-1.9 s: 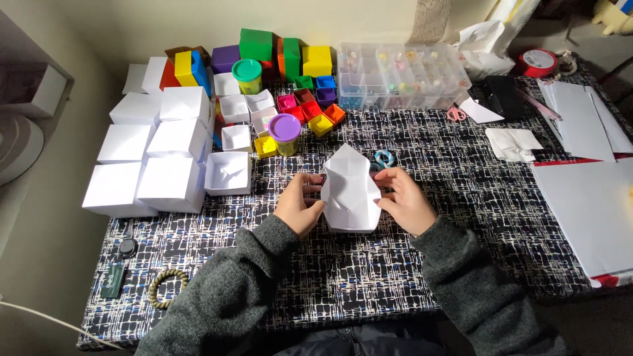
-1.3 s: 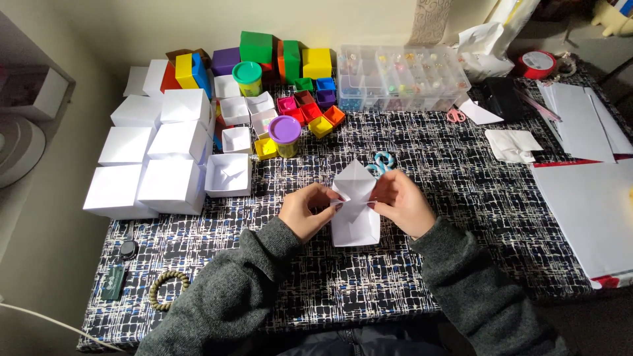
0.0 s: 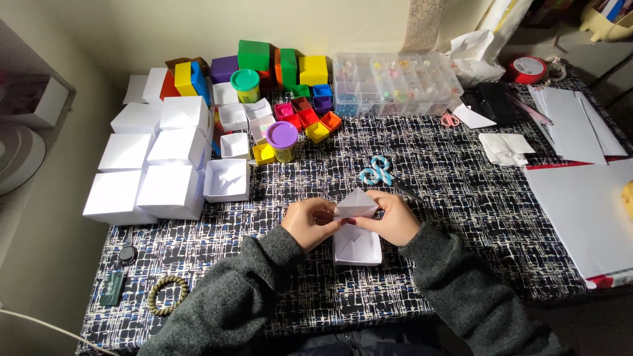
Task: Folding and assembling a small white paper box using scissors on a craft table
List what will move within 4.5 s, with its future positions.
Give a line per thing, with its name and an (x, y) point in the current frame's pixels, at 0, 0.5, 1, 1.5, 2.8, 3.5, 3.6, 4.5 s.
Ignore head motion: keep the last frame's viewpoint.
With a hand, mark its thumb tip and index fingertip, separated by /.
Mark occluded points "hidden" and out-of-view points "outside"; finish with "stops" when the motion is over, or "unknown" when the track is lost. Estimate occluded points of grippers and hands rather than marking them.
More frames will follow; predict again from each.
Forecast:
small white origami paper box: (357, 233) (358, 231) (358, 233) (358, 233) (355, 205) (353, 206) stops
right hand: (350, 221)/(351, 212) (361, 223)/(358, 215) (362, 217)/(366, 202) (379, 215)/(367, 211) (358, 228)/(360, 220) (354, 231)/(367, 221) (357, 227)/(365, 223) (357, 223)/(363, 222)

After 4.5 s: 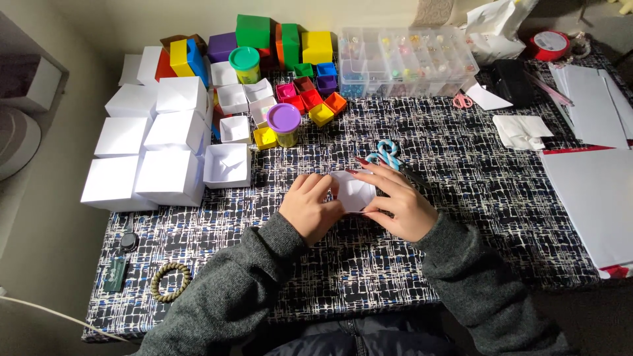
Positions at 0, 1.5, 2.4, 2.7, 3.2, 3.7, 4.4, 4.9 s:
small white origami paper box: (353, 192) (353, 197) (349, 193) (349, 196) (356, 197) (362, 203) (362, 204) (352, 197)
left hand: (347, 204)/(333, 207) (347, 214)/(334, 214) (343, 208)/(334, 212) (352, 220)/(338, 206) (346, 205)/(332, 199) (342, 218)/(342, 209) (339, 224)/(333, 206) (345, 217)/(332, 209)
right hand: (363, 210)/(369, 210) (363, 214)/(368, 214) (365, 212)/(372, 214) (364, 214)/(369, 214) (363, 204)/(369, 199) (359, 218)/(366, 201) (357, 236)/(360, 201) (361, 217)/(368, 217)

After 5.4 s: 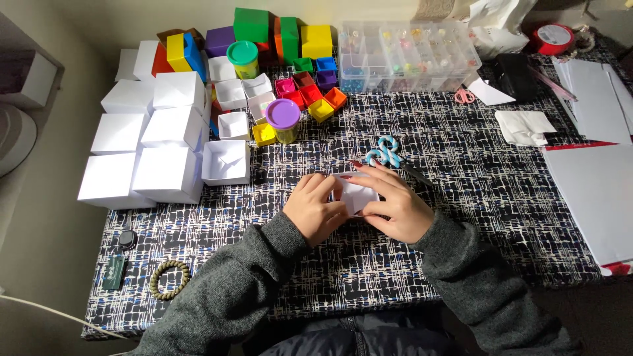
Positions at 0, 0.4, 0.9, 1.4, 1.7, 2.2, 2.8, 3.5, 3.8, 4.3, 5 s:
left hand: (347, 211)/(337, 211) (353, 207)/(340, 211) (348, 204)/(336, 205) (353, 202)/(339, 204) (343, 200)/(334, 201) (342, 203)/(332, 202) (345, 204)/(336, 204) (355, 209)/(343, 212) (352, 204)/(340, 207) (349, 204)/(338, 208) (347, 210)/(334, 190)
right hand: (361, 212)/(366, 214) (360, 215)/(364, 214) (364, 208)/(373, 210) (363, 209)/(372, 209) (367, 205)/(373, 206) (366, 205)/(373, 205) (364, 210)/(367, 210) (365, 211)/(368, 213) (368, 208)/(377, 214) (369, 210)/(377, 210) (361, 207)/(364, 198)

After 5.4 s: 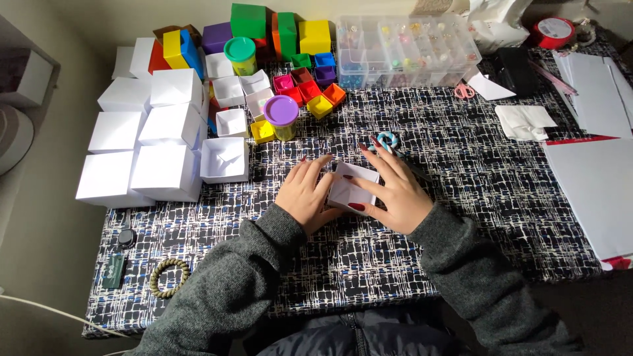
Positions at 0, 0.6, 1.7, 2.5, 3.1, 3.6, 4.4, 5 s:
left hand: (345, 212)/(332, 178) (344, 211)/(334, 187) (340, 195)/(334, 195) (334, 201)/(328, 197) (341, 205)/(336, 193) (344, 205)/(333, 187) (351, 210)/(343, 192) (356, 220)/(343, 192)
right hand: (357, 207)/(357, 182) (360, 197)/(372, 184) (353, 211)/(358, 193) (356, 216)/(364, 198) (359, 204)/(358, 193) (359, 205)/(358, 185) (364, 194)/(362, 184) (362, 200)/(369, 203)

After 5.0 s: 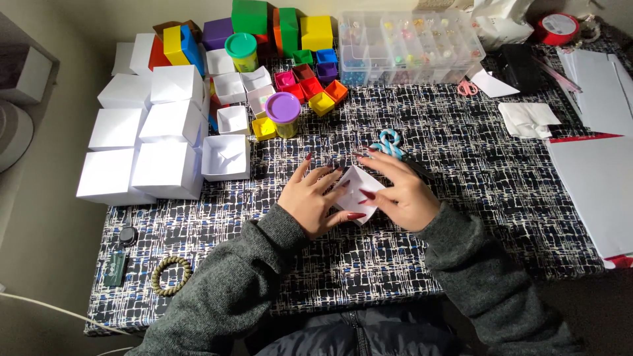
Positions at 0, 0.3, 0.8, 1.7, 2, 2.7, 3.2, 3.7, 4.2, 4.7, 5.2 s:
small white origami paper box: (357, 194) (356, 197) (356, 197) (356, 201) (354, 201) (347, 179) (352, 174) (355, 173) (354, 177) (353, 179) (355, 173)
left hand: (358, 217)/(345, 190) (354, 216)/(344, 194) (349, 214)/(341, 197) (358, 229)/(344, 197) (351, 221)/(340, 196) (347, 193)/(335, 195) (348, 191)/(334, 195) (348, 189)/(331, 194) (351, 195)/(336, 195) (358, 199)/(344, 199) (337, 179)/(332, 167)
right hand: (364, 197)/(371, 201) (367, 191)/(362, 184) (365, 190)/(362, 184) (362, 203)/(363, 207) (360, 200)/(363, 197) (360, 202)/(360, 198) (363, 192)/(365, 191) (363, 191)/(366, 192) (359, 196)/(362, 197) (359, 196)/(360, 192) (358, 202)/(367, 195)

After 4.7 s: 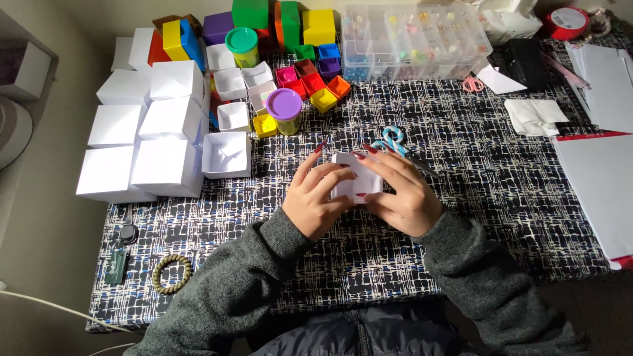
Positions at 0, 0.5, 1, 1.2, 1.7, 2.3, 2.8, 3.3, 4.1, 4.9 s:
small white origami paper box: (356, 178) (358, 172) (360, 192) (358, 191) (359, 182) (361, 191) (362, 194) (363, 198) (365, 201) (356, 199)
left hand: (360, 198)/(347, 198) (340, 177)/(335, 165) (356, 198)/(345, 181) (362, 204)/(357, 177) (346, 203)/(352, 155) (342, 206)/(362, 166) (345, 209)/(363, 168) (346, 215)/(364, 171) (346, 219)/(365, 175) (345, 193)/(356, 162)
right hand: (361, 195)/(363, 191) (361, 201)/(370, 194) (381, 186)/(381, 165) (377, 196)/(371, 167) (374, 189)/(378, 146) (370, 189)/(364, 146) (373, 186)/(363, 151) (377, 182)/(367, 149) (388, 180)/(371, 152) (364, 204)/(358, 177)

